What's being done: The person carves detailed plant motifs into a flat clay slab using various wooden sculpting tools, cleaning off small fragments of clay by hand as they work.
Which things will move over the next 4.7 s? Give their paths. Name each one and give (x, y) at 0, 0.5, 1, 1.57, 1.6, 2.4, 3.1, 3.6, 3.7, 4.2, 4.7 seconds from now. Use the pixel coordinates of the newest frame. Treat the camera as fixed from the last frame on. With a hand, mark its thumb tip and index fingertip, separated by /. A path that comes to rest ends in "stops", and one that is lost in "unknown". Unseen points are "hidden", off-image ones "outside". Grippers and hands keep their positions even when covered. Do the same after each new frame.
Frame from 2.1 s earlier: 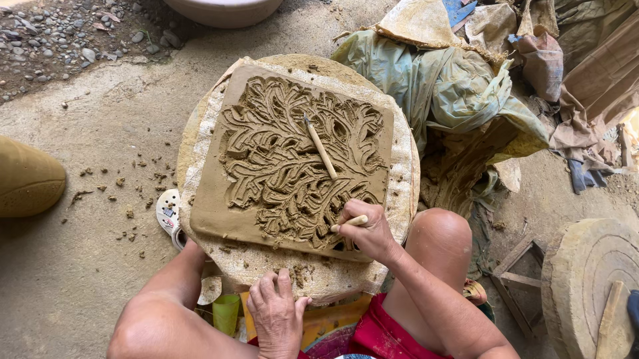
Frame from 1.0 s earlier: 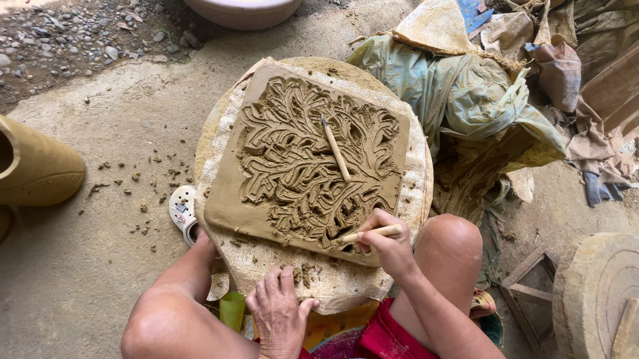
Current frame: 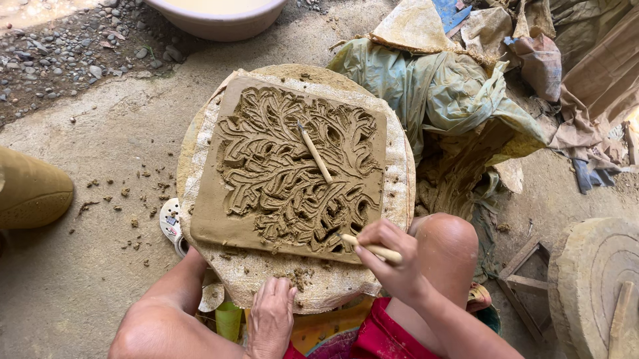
wooden-handled carving tool: (371, 248) (339, 226) (344, 223) (354, 235) (353, 235) (338, 297) (339, 225) (344, 284) (351, 259) (328, 250) (325, 250)
left hand: (294, 289)/(287, 294) (293, 287)/(286, 287) (291, 286)/(278, 289) (282, 284)/(278, 287) (283, 284)/(278, 287) (310, 304)/(304, 299) (293, 289)/(288, 287) (311, 296)/(305, 297) (299, 289)/(294, 284) (289, 298)/(262, 265) (289, 297)/(263, 265)
right hand: (356, 245)/(360, 247) (327, 222)/(340, 229) (335, 220)/(343, 227) (342, 233)/(351, 237) (341, 233)/(350, 237) (327, 307)/(338, 304) (333, 220)/(339, 226) (336, 284)/(343, 289) (337, 264)/(345, 268) (314, 247)/(324, 250) (311, 247)/(320, 248)

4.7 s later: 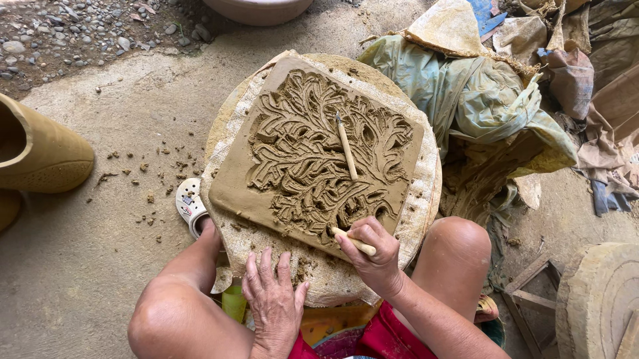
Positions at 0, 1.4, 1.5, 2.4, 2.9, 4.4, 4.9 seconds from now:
wooden-handled carving tool: (352, 241) (347, 241) (345, 242) (343, 237) (344, 242) (350, 243) (345, 229)
left hand: (307, 286)/(285, 251) (307, 284)/(287, 248) (308, 284)/(287, 249) (318, 290)/(285, 240) (316, 292)/(283, 239) (294, 281)/(274, 240) (294, 282)/(275, 240)
right hand: (338, 237)/(348, 239) (336, 235)/(344, 240) (335, 235)/(343, 239) (332, 233)/(345, 236) (333, 244)/(347, 241) (344, 246)/(350, 245) (331, 224)/(343, 229)

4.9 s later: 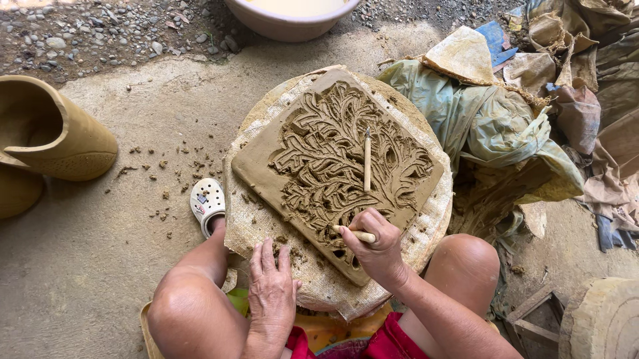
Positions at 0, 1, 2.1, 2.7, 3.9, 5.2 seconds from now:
wooden-handled carving tool: (353, 233) (373, 252) (357, 260) (350, 271) (398, 253) (382, 248)
left hand: (298, 284)/(283, 241) (300, 284)/(282, 242) (308, 288)/(287, 247) (308, 289)/(287, 245) (292, 268)/(281, 277) (314, 264)/(301, 265)
right hand: (341, 228)/(352, 234) (363, 254)/(366, 254) (347, 257)/(352, 254) (340, 270)/(341, 264) (387, 256)/(390, 256) (371, 250)/(374, 255)

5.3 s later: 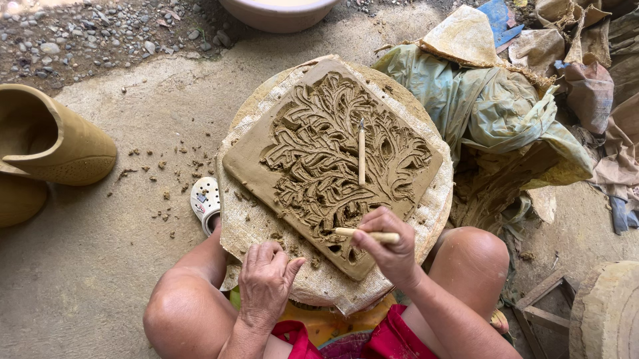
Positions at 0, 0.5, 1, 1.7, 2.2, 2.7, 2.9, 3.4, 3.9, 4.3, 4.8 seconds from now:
wooden-handled carving tool: (365, 234) (342, 231) (351, 253) (345, 234) (345, 231) (358, 254) (379, 232) (367, 243) (356, 249) (353, 247) (351, 245)
left hand: (302, 260)/(284, 265) (285, 251)/(276, 245) (316, 275)/(298, 250) (283, 257)/(277, 241) (286, 272)/(272, 236) (319, 274)/(308, 253) (311, 262)/(300, 260) (281, 257)/(270, 222) (284, 259)/(273, 222) (284, 261)/(273, 223) (284, 264)/(274, 225)
right hand: (356, 233)/(360, 236) (330, 229)/(339, 231) (343, 250)/(350, 254) (334, 230)/(344, 236) (334, 229)/(346, 233) (351, 255)/(355, 256) (370, 228)/(373, 233) (359, 243)/(362, 243) (348, 247)/(354, 250) (344, 244)/(351, 245) (340, 241)/(346, 242)

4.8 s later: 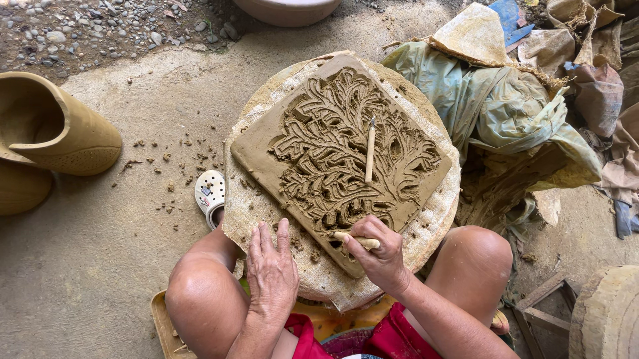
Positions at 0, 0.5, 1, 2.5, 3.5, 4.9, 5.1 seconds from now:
wooden-handled carving tool: (355, 240) (353, 249) (370, 227) (346, 226) (388, 223) (362, 225) (359, 227)
left hand: (287, 258)/(279, 218) (328, 260)/(324, 245) (288, 241)/(287, 240) (305, 257)/(291, 244) (312, 243)/(308, 246) (295, 250)/(285, 242) (295, 250)/(284, 241)
right hand: (344, 236)/(350, 238) (348, 260)/(348, 253) (366, 223)/(367, 230) (333, 225)/(342, 227) (382, 220)/(382, 226) (353, 225)/(358, 226) (350, 227)/(355, 229)

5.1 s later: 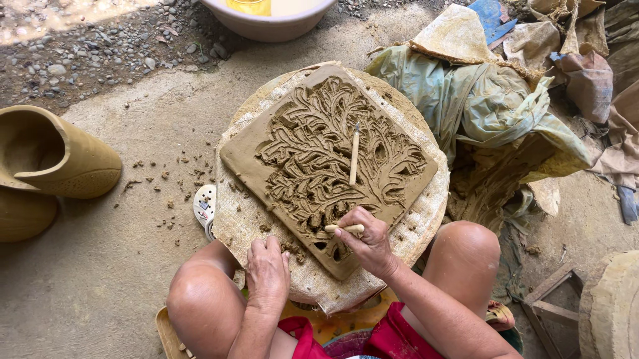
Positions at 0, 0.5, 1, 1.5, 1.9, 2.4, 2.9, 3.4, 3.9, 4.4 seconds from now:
wooden-handled carving tool: (343, 228) (345, 219) (351, 221) (340, 241) (394, 204) (346, 236) (338, 236) (342, 230) (334, 241) (341, 240)
left hand: (287, 255)/(275, 247) (290, 254)/(275, 246) (303, 249)/(287, 231) (302, 251)/(300, 247) (281, 241)/(278, 243) (286, 247)/(277, 232) (297, 268)/(265, 224) (298, 268)/(266, 227) (297, 268)/(267, 224) (297, 253)/(265, 227)
right hand: (334, 228)/(339, 230) (342, 218)/(343, 218) (351, 223)/(354, 223) (344, 255)/(340, 245) (402, 206)/(401, 198) (337, 236)/(342, 237) (330, 235)/(336, 235) (332, 232)/(339, 228) (323, 243)/(333, 237) (331, 238)/(337, 239)

